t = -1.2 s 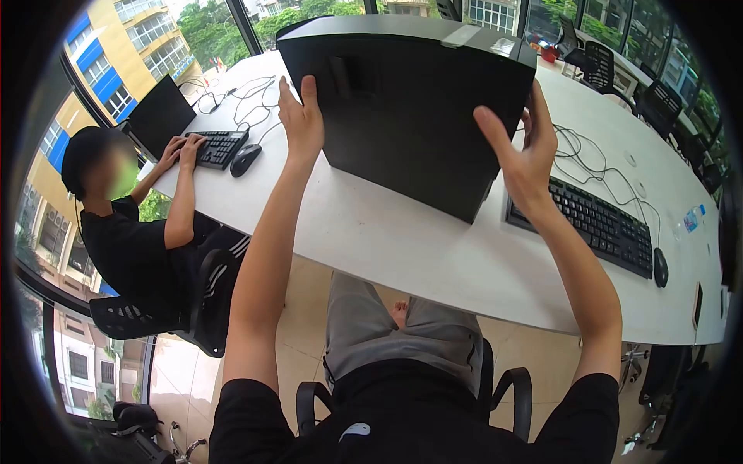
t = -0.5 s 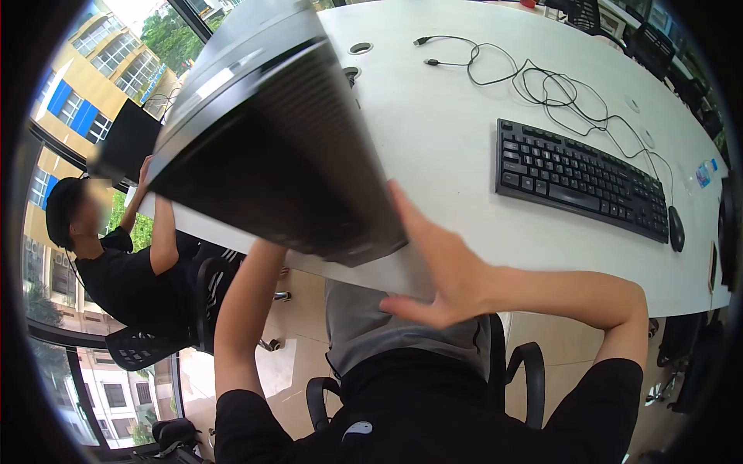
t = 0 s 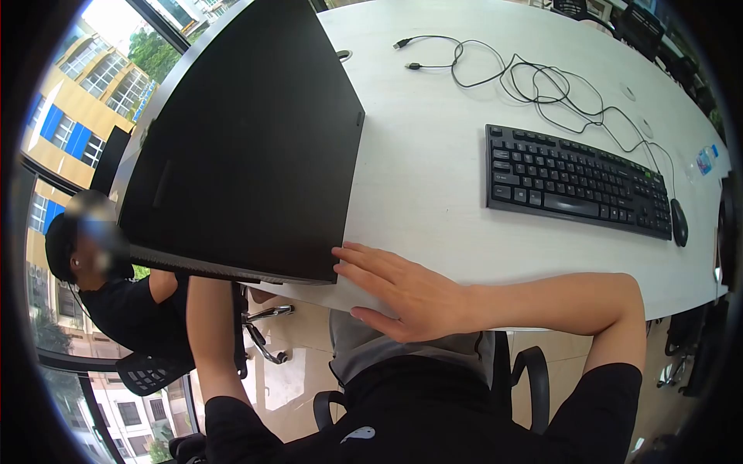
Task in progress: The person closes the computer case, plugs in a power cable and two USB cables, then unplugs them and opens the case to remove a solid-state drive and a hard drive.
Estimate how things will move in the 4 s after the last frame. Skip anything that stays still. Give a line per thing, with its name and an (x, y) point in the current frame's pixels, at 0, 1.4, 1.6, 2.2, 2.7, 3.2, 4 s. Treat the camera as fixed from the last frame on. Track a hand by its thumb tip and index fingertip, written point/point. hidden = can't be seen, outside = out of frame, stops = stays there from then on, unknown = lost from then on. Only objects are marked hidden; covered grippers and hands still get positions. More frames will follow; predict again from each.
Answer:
black desktop computer case: (246, 157) (264, 152) (266, 158) (332, 99) (337, 84) (322, 77) (348, 70)
left hand: (163, 110)/(219, 91) (251, 36)/outside (283, 41)/outside (231, 132)/outside (241, 86)/outside (277, 48)/outside (174, 91)/outside
right hand: (358, 317)/(342, 267) (373, 328)/(354, 314) (374, 320)/(356, 307) (372, 318)/(357, 305) (374, 322)/(359, 305) (444, 105)/(449, 103) (409, 71)/(404, 62)

